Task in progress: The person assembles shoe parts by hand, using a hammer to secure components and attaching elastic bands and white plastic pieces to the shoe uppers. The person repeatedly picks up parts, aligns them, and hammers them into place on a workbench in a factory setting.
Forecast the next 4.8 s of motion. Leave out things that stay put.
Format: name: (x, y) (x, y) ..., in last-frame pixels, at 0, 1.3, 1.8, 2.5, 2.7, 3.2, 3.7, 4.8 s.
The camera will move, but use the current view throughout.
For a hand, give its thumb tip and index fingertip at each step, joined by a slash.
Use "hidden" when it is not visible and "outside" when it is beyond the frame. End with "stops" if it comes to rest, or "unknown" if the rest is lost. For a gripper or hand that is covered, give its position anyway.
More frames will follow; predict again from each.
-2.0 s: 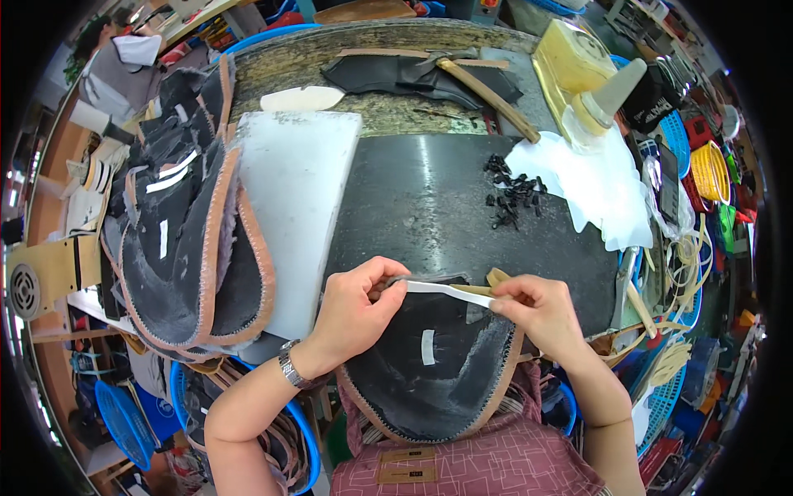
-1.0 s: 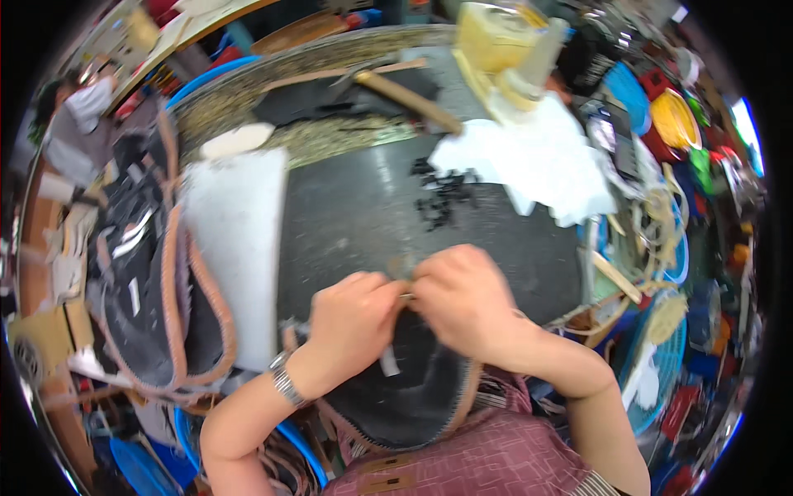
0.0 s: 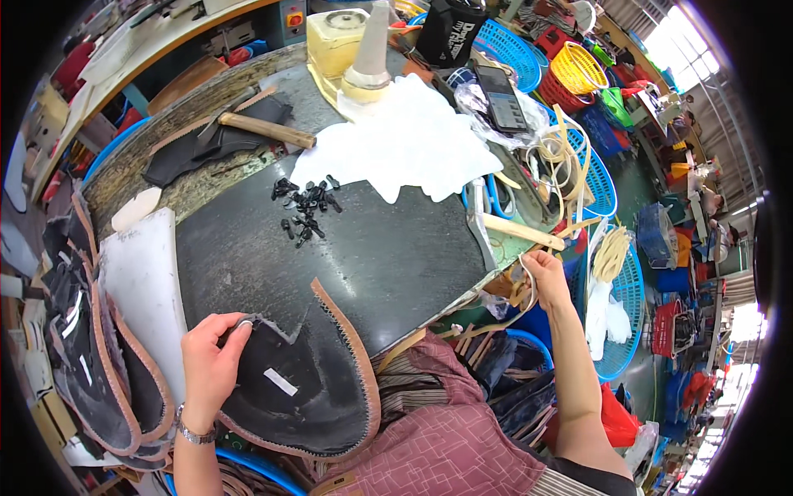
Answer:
black shoe upper with gray fur lining: (295, 382) (255, 332) (252, 316) (249, 319) (249, 319) (249, 319) (256, 315) (302, 342)
white crescent plastic piece: hidden hidden (449, 168) (296, 370) (295, 369) (288, 374) (293, 371) (326, 408)
left hand: (245, 327)/(244, 319) (236, 342)/(201, 309) (295, 376)/(272, 330) (258, 382)/(216, 346) (258, 384)/(229, 352) (290, 406)/(286, 400) (281, 460)/(259, 432) (240, 344)/(230, 326)
right hand: (523, 253)/(522, 262) (314, 184)/(277, 156) (453, 132)/(448, 140) (326, 329)/(334, 324) (332, 327)/(330, 312) (318, 362)/(306, 356) (266, 260)/(269, 242) (293, 324)/(266, 312)

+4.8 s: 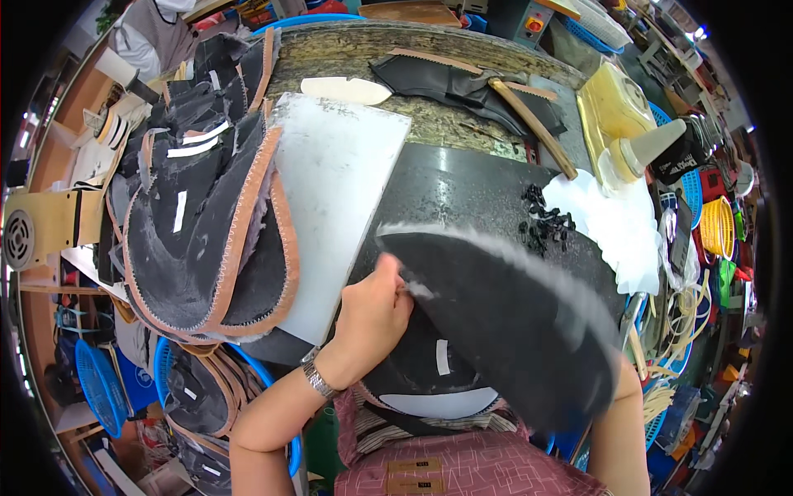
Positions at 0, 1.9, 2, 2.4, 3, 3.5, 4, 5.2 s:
black shoe upper with gray fur lining: (465, 335) (448, 378) (445, 374) (451, 355) (455, 336) (475, 361) (474, 347) (388, 134)
black shoe upper with gray fur lining: (188, 223) (188, 223) (188, 223) (188, 223) (188, 223) (188, 223) (188, 223) (260, 329)
left hand: (401, 298)/(405, 277) (417, 335)/(436, 310) (426, 342)/(437, 311) (453, 381)/(460, 325) (232, 197)/(224, 151) (442, 317)/(455, 287) (501, 369)/(504, 316) (146, 276)/(139, 241)
right hand: (468, 314)/(453, 288) (512, 403)/(485, 397) (511, 400)/(484, 394) (497, 395)/(480, 383) (495, 385)/(481, 380) (545, 401)/(526, 387) (541, 379)/(528, 353) (637, 265)/(646, 255)

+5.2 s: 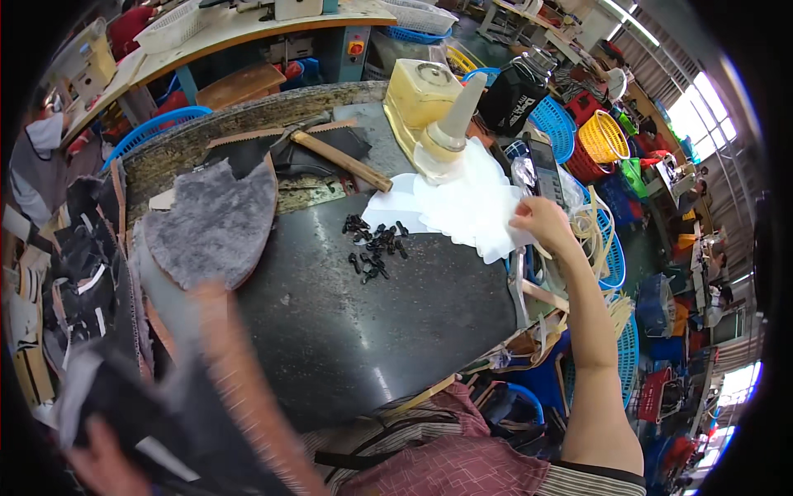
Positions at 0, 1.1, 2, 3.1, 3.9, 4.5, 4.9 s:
black shoe upper with gray fur lining: (186, 428) (309, 354) (338, 393) (339, 399) (344, 390) stops
white crescent plastic piece: (498, 226) (344, 403) (350, 436) hidden hidden hidden hidden
left hand: (90, 411)/(76, 386) (308, 414)/(302, 400) (298, 386)/(291, 358) (292, 348)/(279, 320) (302, 373)/(303, 348) (301, 382)/(312, 357) (297, 376)/(316, 347)
right hand: (500, 223)/(509, 208) (403, 381)/(383, 384) (348, 334)/(336, 328) (349, 331)/(319, 326) (359, 350)/(335, 332) (371, 351)/(341, 336) (428, 392)/(394, 410)

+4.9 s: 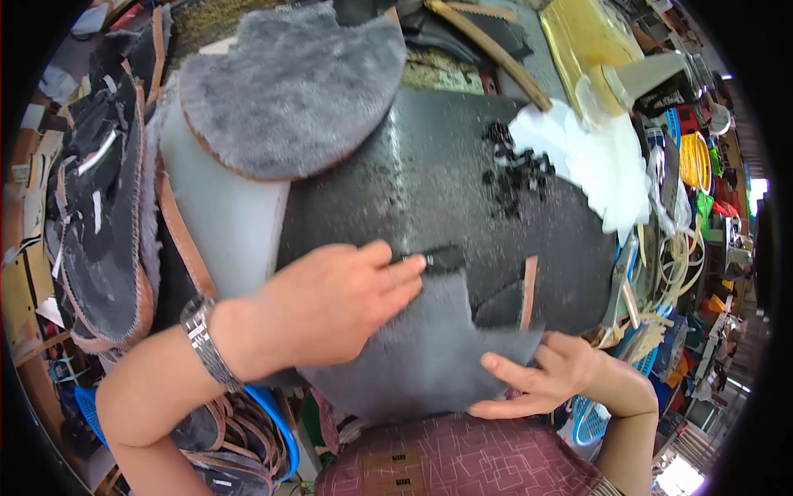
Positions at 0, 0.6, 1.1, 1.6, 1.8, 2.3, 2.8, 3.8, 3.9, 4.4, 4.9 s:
black shoe upper with gray fur lining: (421, 341) (417, 346) (425, 338) (430, 339) (430, 345) (429, 350) (434, 354) (436, 356) (439, 356) (220, 93) (220, 93)
black shoe upper with gray fur lining: (104, 223) (104, 223) (104, 223) (104, 223) (104, 223) (104, 223) (104, 223) (104, 223) (104, 223) (107, 220) (171, 368)
left hand: (371, 315)/(408, 283) (449, 356)/(453, 289) (448, 346)/(440, 294) (448, 339)/(440, 296) (418, 331)/(406, 304) (410, 298)/(414, 282) (412, 291)/(418, 273) (431, 319)/(429, 305) (439, 327)/(434, 308) (109, 107)/(100, 101) (77, 365)/(35, 315)
right hand: (514, 373)/(477, 389) (498, 367)/(480, 359) (476, 281)/(449, 266) (472, 280)/(460, 258) (415, 272)/(414, 248) (427, 301)/(440, 291) (445, 299)/(447, 297) (442, 297)/(434, 276) (445, 308)/(446, 290) (442, 228)/(451, 165) (632, 200)/(640, 178)

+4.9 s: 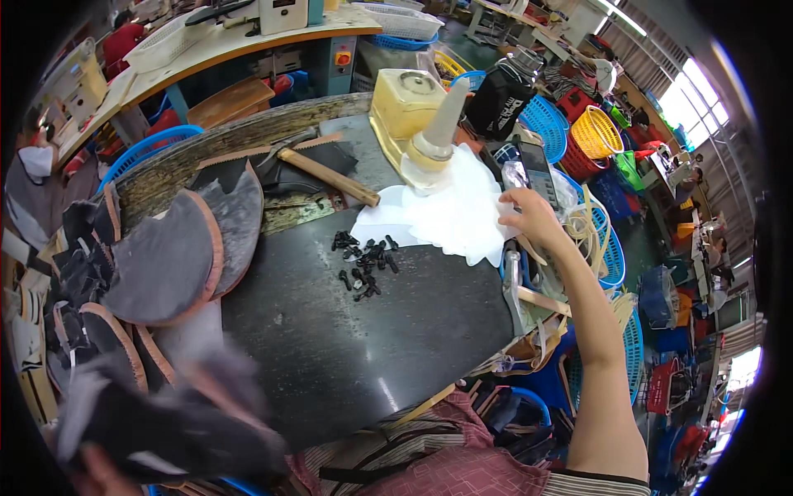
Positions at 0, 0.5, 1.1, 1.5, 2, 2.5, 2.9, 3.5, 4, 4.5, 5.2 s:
black shoe upper with gray fur lining: (167, 428) (329, 371) (322, 369) (322, 369) (322, 369) (322, 369) (322, 369) (329, 394) (333, 397) (363, 425) (346, 412)
white crescent plastic piece: hidden (485, 224) (445, 352) (525, 301) (450, 367) (345, 422) (341, 421) (347, 437) (352, 448) hidden hidden
white crescent plastic piece: hidden hidden hidden (464, 248) (453, 223) stops
left hand: (105, 419)/(73, 387) (286, 330)/(273, 291) (423, 370)/(407, 323) (429, 227)/(423, 240) (427, 347)/(427, 313) (305, 418)/(286, 374) (265, 386)/(247, 346) (291, 389)/(277, 354) (312, 416)/(310, 402) (294, 377)/(284, 356) (308, 389)/(302, 363)
right hand: (502, 222)/(503, 199) (502, 219)/(510, 198) (490, 350)/(497, 346) (544, 355)/(553, 353) (498, 341)/(508, 324) (388, 395)/(361, 363) (377, 340)/(370, 315) (356, 327)/(334, 325) (362, 372)/(345, 354) (354, 359)/(328, 347) (358, 365)/(347, 353)

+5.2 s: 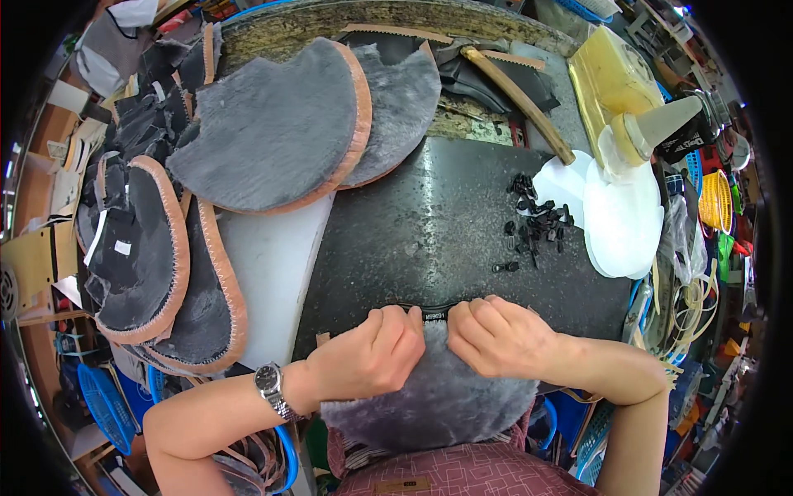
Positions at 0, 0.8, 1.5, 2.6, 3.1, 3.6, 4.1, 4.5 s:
black shoe upper with gray fur lining: (431, 384) (436, 397) (440, 377) (422, 366) (439, 367) (437, 366) (340, 107) (341, 112)
black shoe upper with gray fur lining: (134, 250) (134, 250) (134, 250) (134, 250) (134, 250) (134, 250) (143, 232) (406, 358)
left hand: (399, 342)/(408, 311) (399, 362)/(433, 334) (441, 384)/(462, 341) (457, 301)/(458, 278) (463, 341)/(468, 294) (397, 337)/(407, 304) (86, 243)/(77, 236) (335, 291)/(333, 247)
right hand: (470, 337)/(466, 320) (517, 377)/(505, 321) (498, 410)/(469, 400) (550, 364)/(538, 345) (491, 407)/(486, 397) (464, 416)/(442, 411) (362, 231)/(332, 161) (608, 252)/(628, 234)

